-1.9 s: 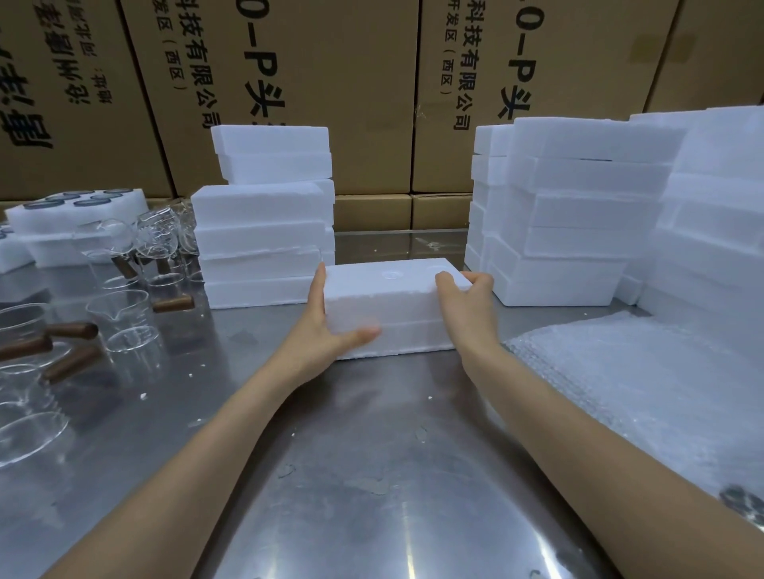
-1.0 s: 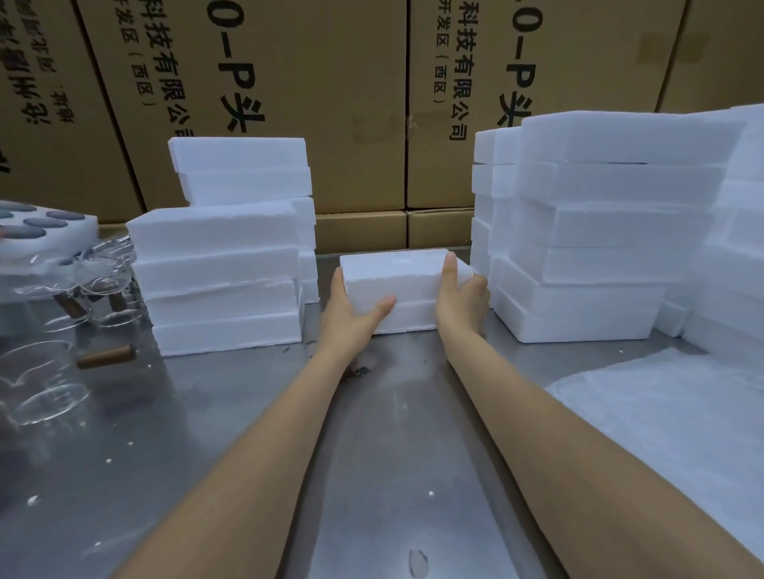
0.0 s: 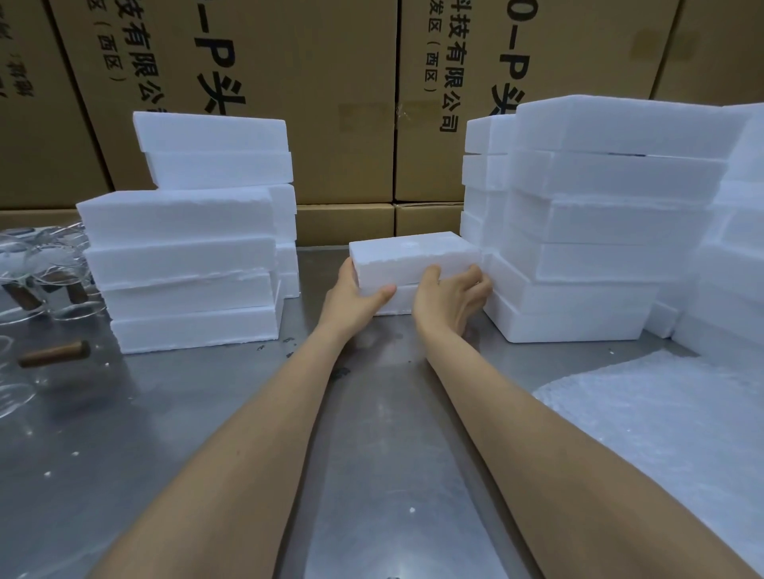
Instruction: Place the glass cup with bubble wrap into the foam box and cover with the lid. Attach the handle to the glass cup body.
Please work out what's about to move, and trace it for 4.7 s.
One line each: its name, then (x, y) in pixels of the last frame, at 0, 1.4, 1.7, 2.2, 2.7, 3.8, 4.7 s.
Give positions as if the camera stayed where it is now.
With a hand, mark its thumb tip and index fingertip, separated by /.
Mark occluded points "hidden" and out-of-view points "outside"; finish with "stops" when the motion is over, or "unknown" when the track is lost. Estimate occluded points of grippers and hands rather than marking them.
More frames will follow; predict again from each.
glass cup with wooden handle: (7, 376) (7, 376) (7, 376) (118, 358) (349, 383) (332, 395) (379, 379)
left hand: (393, 283)/(363, 255) (257, 421)/(243, 363) (103, 394)/(21, 329) (104, 385)/(111, 381) (368, 432)/(353, 449) (344, 350)/(325, 379) (369, 465)/(373, 354)
right hand: (440, 267)/(478, 265) (405, 398)/(376, 405) (404, 397)/(375, 403) (399, 395)/(372, 405) (388, 358)/(385, 403) (396, 347)/(410, 417) (443, 363)/(451, 399)

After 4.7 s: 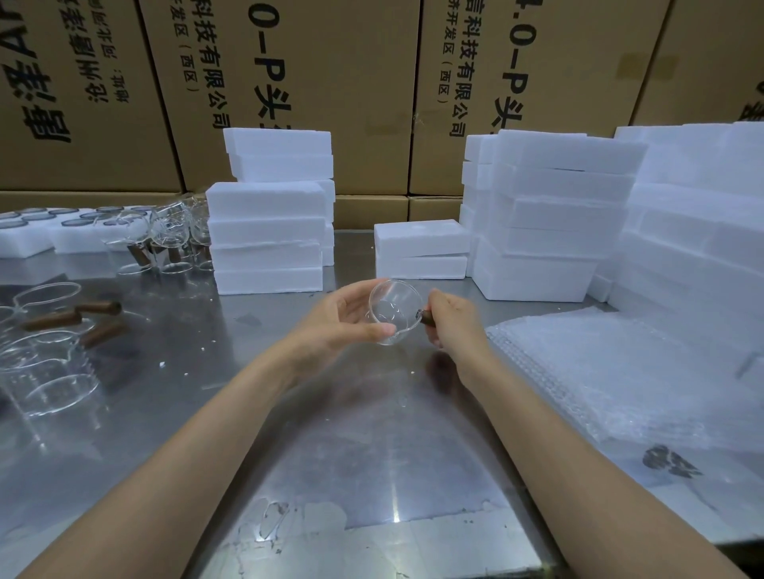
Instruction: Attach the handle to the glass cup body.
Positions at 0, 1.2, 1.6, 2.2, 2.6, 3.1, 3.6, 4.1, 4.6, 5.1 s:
glass cup with wooden handle: (395, 310) (375, 313) (388, 300) (380, 305) (395, 298) (386, 299) (383, 306) (394, 308) (391, 324) (392, 318)
left hand: (391, 335)/(394, 286) (396, 293)/(377, 323) (419, 321)/(402, 257) (382, 268)/(384, 273) (379, 297)/(389, 265) (421, 315)/(381, 274) (372, 260)/(371, 274) (404, 316)/(388, 274) (407, 344)/(397, 298) (398, 347)/(395, 289)
right hand: (435, 297)/(438, 314) (410, 285)/(404, 319) (423, 297)/(418, 329) (413, 297)/(405, 337) (407, 310)/(409, 331) (407, 323)/(405, 345) (413, 297)/(397, 334) (431, 278)/(425, 315) (437, 288)/(440, 323) (423, 323)/(442, 334)

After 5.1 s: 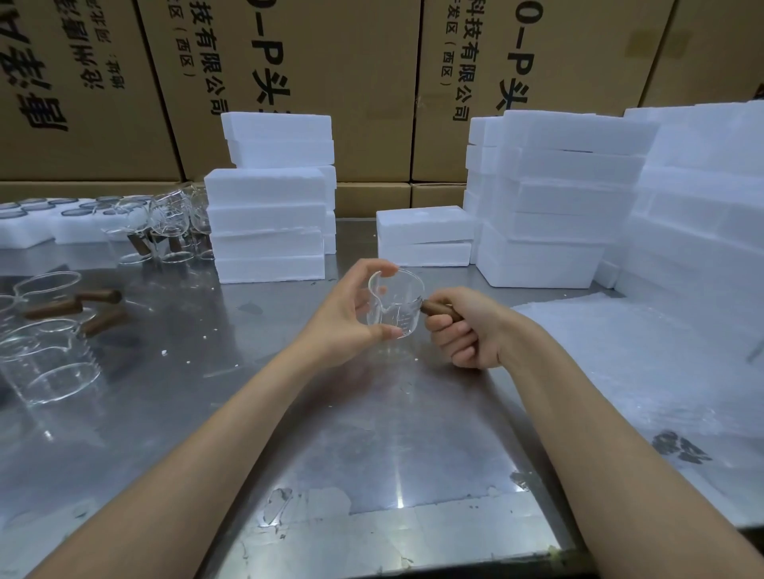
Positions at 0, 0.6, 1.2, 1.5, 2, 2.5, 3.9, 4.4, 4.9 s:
glass cup with wooden handle: (395, 303) (383, 289) (388, 278) (386, 280) (385, 263) (391, 276) (394, 262) (384, 262) (398, 282)
left hand: (401, 333)/(398, 275) (392, 297)/(362, 243) (387, 305)/(379, 243) (393, 303)/(385, 242) (389, 294)/(363, 234) (389, 297)/(373, 249) (403, 294)/(356, 214) (392, 289)/(368, 237) (409, 313)/(382, 238)
right hand: (426, 310)/(446, 320) (414, 255)/(411, 272) (423, 254)/(416, 267) (379, 285)/(417, 263) (402, 268)/(388, 280) (378, 280)/(401, 268) (403, 266)/(393, 275) (397, 258)/(393, 263) (442, 256)/(431, 259)

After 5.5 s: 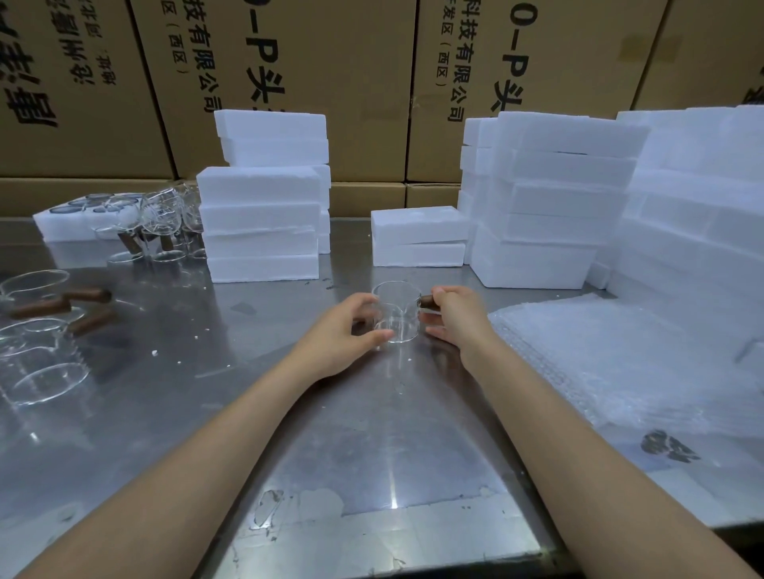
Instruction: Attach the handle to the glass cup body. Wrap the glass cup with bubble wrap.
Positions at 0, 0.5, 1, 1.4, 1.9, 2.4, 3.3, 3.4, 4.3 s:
glass cup with wooden handle: (395, 312) (396, 313) (397, 313) (398, 313) hidden hidden (397, 313) (404, 309) (398, 281)
bubble wrap bag: (609, 357) (609, 357) (613, 354) (609, 347) (439, 295) (434, 295) (317, 324) (318, 315) (332, 306)
left hand: (391, 330)/(380, 298) (397, 331)/(379, 294) (397, 343)/(381, 296) (399, 338)/(384, 295) (356, 242)/(388, 257) (371, 277)/(373, 287) (393, 292)/(353, 293) (409, 330)/(365, 318) (364, 296)/(363, 300)
right hand: (436, 290)/(425, 288) (509, 306)/(521, 290) (528, 314)/(539, 303) (545, 265)/(538, 279) (339, 289)/(337, 294) (349, 298)/(342, 292) (430, 281)/(433, 307) (437, 272)/(437, 294) (438, 260)/(432, 273)

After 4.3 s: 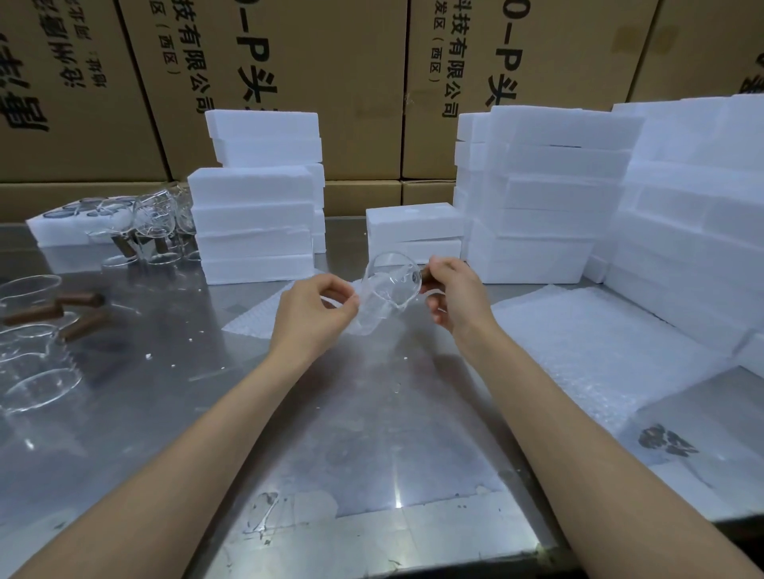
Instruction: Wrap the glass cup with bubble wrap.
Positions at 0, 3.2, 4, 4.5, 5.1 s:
glass cup with wooden handle: (393, 279) (378, 304) (326, 279) (373, 327) (373, 324)
bubble wrap bag: (322, 306) (428, 310) (354, 247) (369, 286) (365, 291)
left hand: (358, 294)/(357, 299) (406, 337)/(386, 260) (351, 268)/(335, 268) (399, 334)/(397, 295) (403, 310)/(383, 300)
right hand: (432, 257)/(426, 270) (392, 307)/(387, 311) (409, 260)/(413, 259) (390, 267)/(394, 279) (374, 279)/(378, 307)

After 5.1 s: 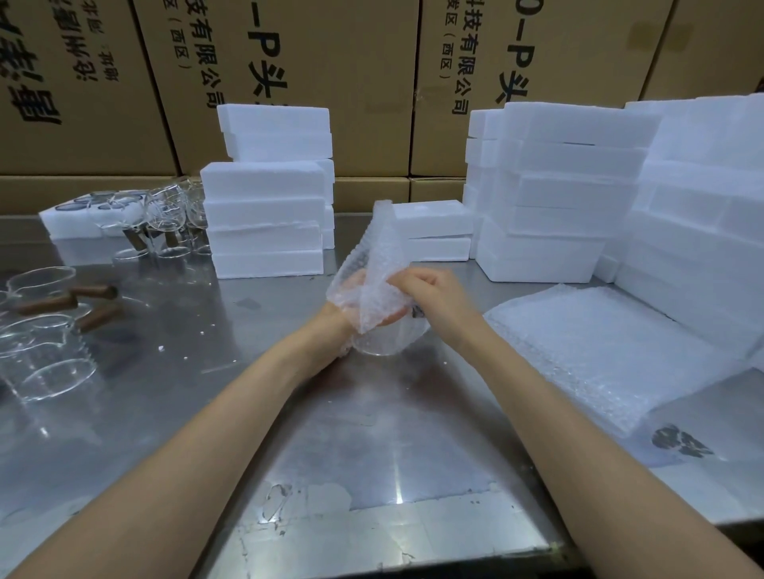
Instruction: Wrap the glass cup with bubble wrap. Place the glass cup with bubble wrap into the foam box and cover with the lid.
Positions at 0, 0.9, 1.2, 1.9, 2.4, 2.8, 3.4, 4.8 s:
bubble wrap bag: (378, 286) (381, 310) (380, 319) (383, 323) (389, 315) (377, 323) stops
white foam box half: (263, 181) (263, 181) (263, 181) (263, 181) (263, 181) (263, 181) (268, 175) (295, 158)
left hand: (415, 306)/(394, 296) (406, 307)/(373, 278) (390, 306)/(375, 309) (401, 322)/(381, 323) (407, 317)/(386, 313) (284, 199)/(262, 146) (251, 246)/(246, 172) (296, 168)/(237, 138)
right hand: (386, 275)/(391, 303) (377, 289)/(386, 288) (386, 283)/(388, 318) (399, 277)/(388, 292) (430, 264)/(424, 293) (421, 282)/(430, 315) stops

